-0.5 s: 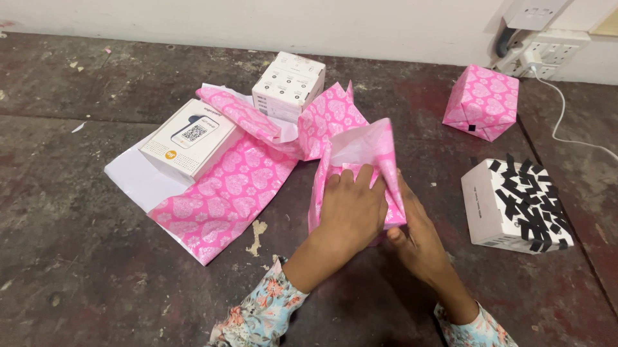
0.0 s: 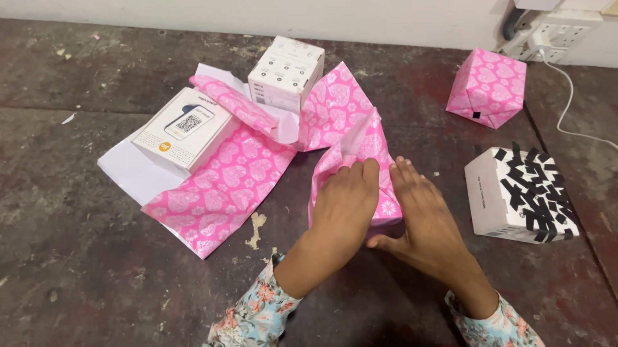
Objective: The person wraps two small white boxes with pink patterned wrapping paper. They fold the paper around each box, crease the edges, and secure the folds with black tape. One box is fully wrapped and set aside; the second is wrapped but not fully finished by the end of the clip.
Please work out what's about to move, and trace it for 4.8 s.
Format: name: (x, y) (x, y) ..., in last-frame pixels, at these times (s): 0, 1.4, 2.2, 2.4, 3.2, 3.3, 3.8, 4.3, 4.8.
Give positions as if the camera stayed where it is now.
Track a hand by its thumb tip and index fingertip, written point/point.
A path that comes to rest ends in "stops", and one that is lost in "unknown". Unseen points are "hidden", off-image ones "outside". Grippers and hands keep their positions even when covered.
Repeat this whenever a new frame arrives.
left hand: (366, 201)/(369, 178) (359, 145)/(368, 92) (364, 206)/(360, 176) (375, 214)/(379, 175) (374, 223)/(366, 187) (353, 206)/(358, 171) (320, 166)/(337, 147) (341, 154)/(334, 133) (337, 136)/(329, 128)
right hand: (364, 245)/(395, 165) (358, 245)/(395, 166) (371, 237)/(393, 167) (372, 236)/(392, 166) (356, 241)/(366, 170) (345, 248)/(367, 172) (336, 242)/(349, 161) (338, 248)/(354, 157) (336, 241)/(351, 160)

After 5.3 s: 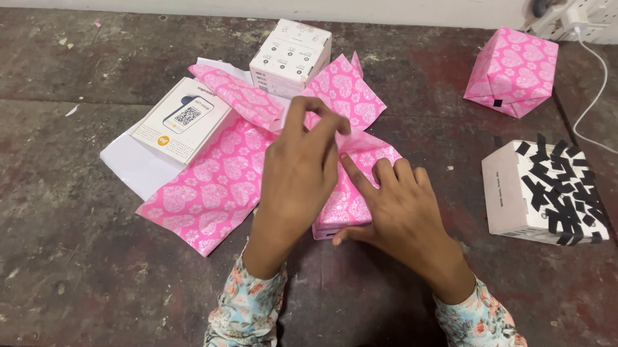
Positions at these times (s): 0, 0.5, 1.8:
left hand: (334, 138)/(343, 123) (321, 152)/(320, 103) (367, 142)/(375, 122)
right hand: (330, 238)/(346, 157) (349, 253)/(353, 163) (343, 249)/(362, 175)

